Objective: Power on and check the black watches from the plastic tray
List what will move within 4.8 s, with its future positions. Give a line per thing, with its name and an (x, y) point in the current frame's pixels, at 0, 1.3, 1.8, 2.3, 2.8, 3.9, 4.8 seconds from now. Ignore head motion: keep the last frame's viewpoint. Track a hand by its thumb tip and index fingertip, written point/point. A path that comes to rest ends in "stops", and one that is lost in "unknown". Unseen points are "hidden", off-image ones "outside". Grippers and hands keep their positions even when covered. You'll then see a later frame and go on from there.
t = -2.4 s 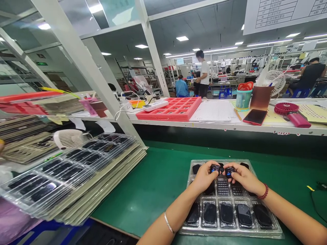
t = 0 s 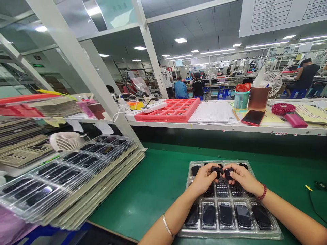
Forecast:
right hand: (228, 173)/(223, 170) (229, 177)/(222, 168) (230, 179)/(222, 168) (229, 179)/(222, 169) (229, 178)/(222, 169) (230, 179)/(222, 169) (228, 173)/(223, 171)

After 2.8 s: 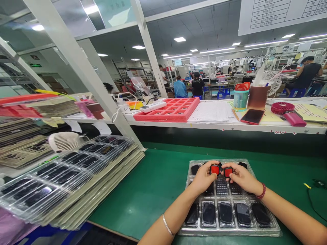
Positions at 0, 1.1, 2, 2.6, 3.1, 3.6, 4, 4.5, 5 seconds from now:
left hand: (216, 177)/(220, 164) (216, 175)/(218, 162) (220, 171)/(220, 169) (218, 170)/(221, 165) (217, 178)/(221, 165) (220, 173)/(221, 167) (218, 178)/(221, 165) (217, 177)/(220, 165) (218, 175)/(221, 166)
right hand: (229, 177)/(222, 168) (230, 178)/(222, 168) (228, 172)/(222, 170) (227, 175)/(225, 175) (228, 178)/(223, 169) (228, 176)/(224, 171) (229, 179)/(223, 170) stops

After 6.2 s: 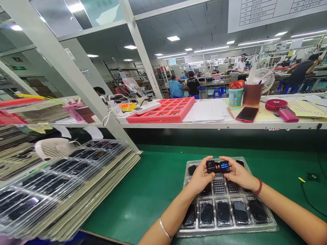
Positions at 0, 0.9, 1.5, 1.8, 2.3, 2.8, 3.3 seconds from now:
black smartwatch: (211, 166) (214, 169) stops
left hand: (216, 176)/(213, 158) (214, 175)/(218, 163) (214, 176)/(219, 164) (215, 175)/(219, 164) (217, 174)/(219, 167) (215, 175)/(219, 165) (214, 180)/(218, 164)
right hand: (224, 177)/(219, 159) (226, 176)/(222, 168) (226, 177)/(221, 170) stops

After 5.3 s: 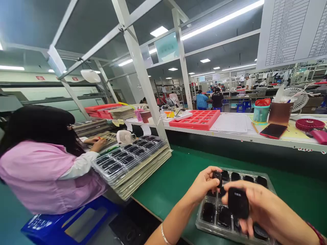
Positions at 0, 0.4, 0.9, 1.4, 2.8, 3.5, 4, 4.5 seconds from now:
black smartwatch: (217, 179) (223, 186) (223, 180) (223, 173) (233, 176) (233, 177) (236, 179) (233, 175)
black smartwatch: (238, 203) (242, 187) hidden hidden (241, 174) stops
left hand: (221, 183)/(221, 172) (227, 184)/(228, 178) unknown
right hand: (242, 195)/(226, 191) (240, 183)/(234, 178) unknown

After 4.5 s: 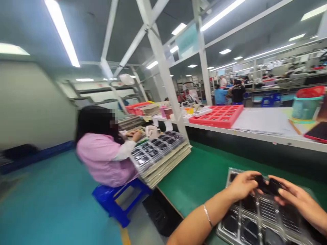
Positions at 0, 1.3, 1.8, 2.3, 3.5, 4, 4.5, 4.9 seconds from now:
black smartwatch: (260, 182) (266, 207) stops
black smartwatch: (274, 186) (293, 211) stops
black smartwatch: (230, 224) (230, 224) (230, 224) (230, 224) (261, 181) (260, 180) (261, 182) (261, 184)
black smartwatch: (316, 230) (316, 230) (316, 230) hidden (278, 186) (279, 186) (279, 187) (283, 192)
left hand: (261, 187)/(262, 176) (263, 194)/(267, 191) (261, 190)/(266, 189) (287, 232)/(302, 215) (262, 179)/(265, 171) (262, 179)/(262, 174) (262, 186)/(265, 177) (265, 182)/(266, 182)

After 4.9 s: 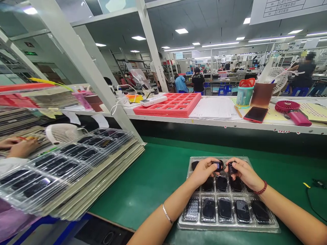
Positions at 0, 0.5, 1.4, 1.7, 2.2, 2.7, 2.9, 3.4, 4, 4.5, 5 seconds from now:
left hand: (219, 165)/(221, 163) (220, 167)/(220, 163) (220, 167)/(220, 163) (219, 166)/(220, 163) (213, 168)/(218, 158) (215, 163)/(219, 160) (218, 167)/(217, 155) (216, 170)/(217, 156) (215, 167)/(219, 161) stops
right hand: (231, 163)/(227, 164) (227, 169)/(225, 166) (227, 170)/(224, 167) (228, 167)/(224, 166) (227, 171)/(223, 165) (229, 167)/(222, 165) (228, 171)/(223, 161) stops

